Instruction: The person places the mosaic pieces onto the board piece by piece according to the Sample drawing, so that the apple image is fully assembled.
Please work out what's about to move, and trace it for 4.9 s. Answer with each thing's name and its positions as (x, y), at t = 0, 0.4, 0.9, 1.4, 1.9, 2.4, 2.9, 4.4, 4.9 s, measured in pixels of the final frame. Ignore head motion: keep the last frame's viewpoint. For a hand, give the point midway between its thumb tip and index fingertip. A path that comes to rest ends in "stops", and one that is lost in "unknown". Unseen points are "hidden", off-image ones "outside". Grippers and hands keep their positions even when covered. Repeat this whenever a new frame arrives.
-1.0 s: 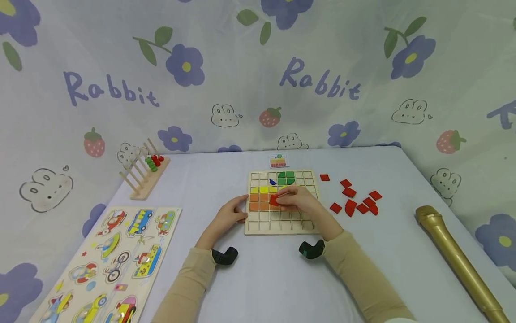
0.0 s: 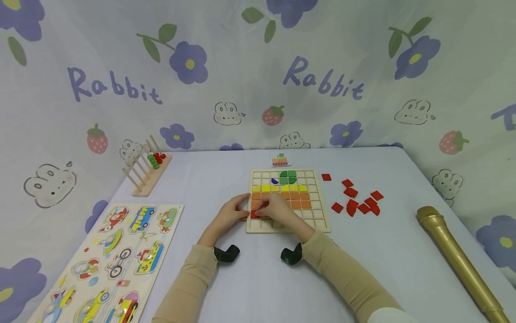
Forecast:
red square mosaic tile: (327, 177) (327, 177) (326, 177) (331, 179) (324, 177) (291, 189) (266, 213) stops
right hand: (253, 213) (293, 186) (321, 177) (325, 181) (321, 177) (288, 188) (263, 212) (340, 184) (360, 189)

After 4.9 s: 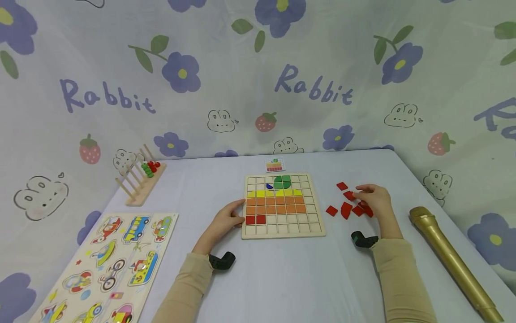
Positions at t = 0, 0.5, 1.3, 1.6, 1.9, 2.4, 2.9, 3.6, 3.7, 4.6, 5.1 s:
red square mosaic tile: (352, 196) (351, 194) (272, 213) (271, 217) stops
red square mosaic tile: (348, 195) (348, 195) (348, 195) (348, 195) (348, 195) (348, 195) (348, 195) (347, 192) (347, 191) (295, 203) (283, 218)
right hand: (353, 192) (350, 195) (271, 212) (269, 217) (268, 218) (268, 219) (309, 191) (348, 195) (348, 193) (292, 202) (279, 217)

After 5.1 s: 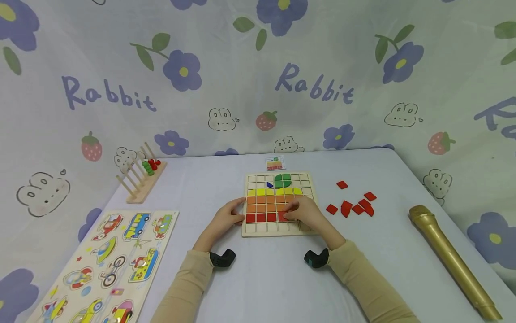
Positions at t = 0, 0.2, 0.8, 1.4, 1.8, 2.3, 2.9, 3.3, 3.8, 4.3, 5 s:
red square mosaic tile: (370, 196) (370, 196) (370, 196) (370, 196) (370, 194) (333, 188) (295, 214) stops
red square mosaic tile: (364, 203) (364, 203) (364, 203) (364, 203) (364, 203) (364, 203) (364, 203) (364, 203) (363, 204) (363, 204) (339, 194)
right hand: (279, 216) (278, 216) (319, 190) (369, 194) (367, 195) (332, 188) (292, 212) (288, 215) (334, 193) (360, 204) (335, 194)

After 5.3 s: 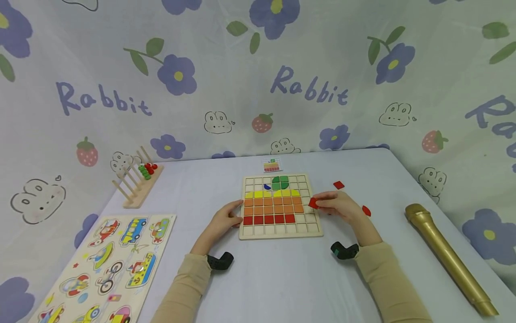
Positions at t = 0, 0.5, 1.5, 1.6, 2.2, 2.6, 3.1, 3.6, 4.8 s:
red square mosaic tile: (314, 203) (300, 217) stops
red quarter-circle mosaic tile: (367, 211) (367, 211) (367, 211) (367, 211) (358, 199) (277, 199) (249, 226) stops
right hand: (310, 201) (298, 215) (349, 200) (356, 205) (350, 200) (272, 201) (240, 227) (239, 228) (333, 182)

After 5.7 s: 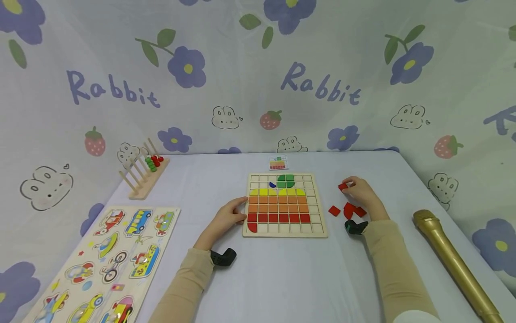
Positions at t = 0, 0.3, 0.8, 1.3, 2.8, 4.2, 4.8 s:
red square mosaic tile: (343, 187) (343, 185) (302, 196) (263, 223) stops
red square mosaic tile: (360, 212) (360, 212) (360, 212) (360, 212) (360, 212) (361, 205) (313, 202)
right hand: (341, 187) (343, 185) (300, 196) (260, 224) (349, 197) (356, 209) (312, 200)

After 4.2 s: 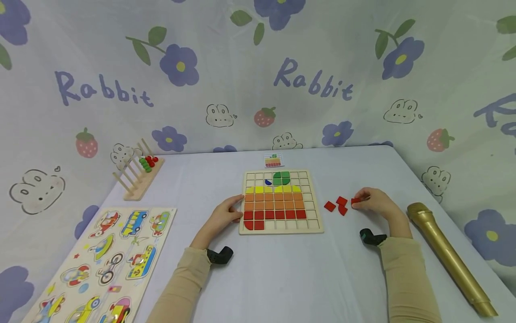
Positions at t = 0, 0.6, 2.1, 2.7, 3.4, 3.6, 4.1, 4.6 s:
red square mosaic tile: (356, 200) (308, 198) (270, 224) stops
red square mosaic tile: (342, 201) hidden hidden (342, 202) (338, 196) (335, 193) (306, 201) (283, 220)
right hand: (351, 204) (307, 197) (312, 191) (338, 195) (336, 197) (333, 194) (302, 200) (278, 219)

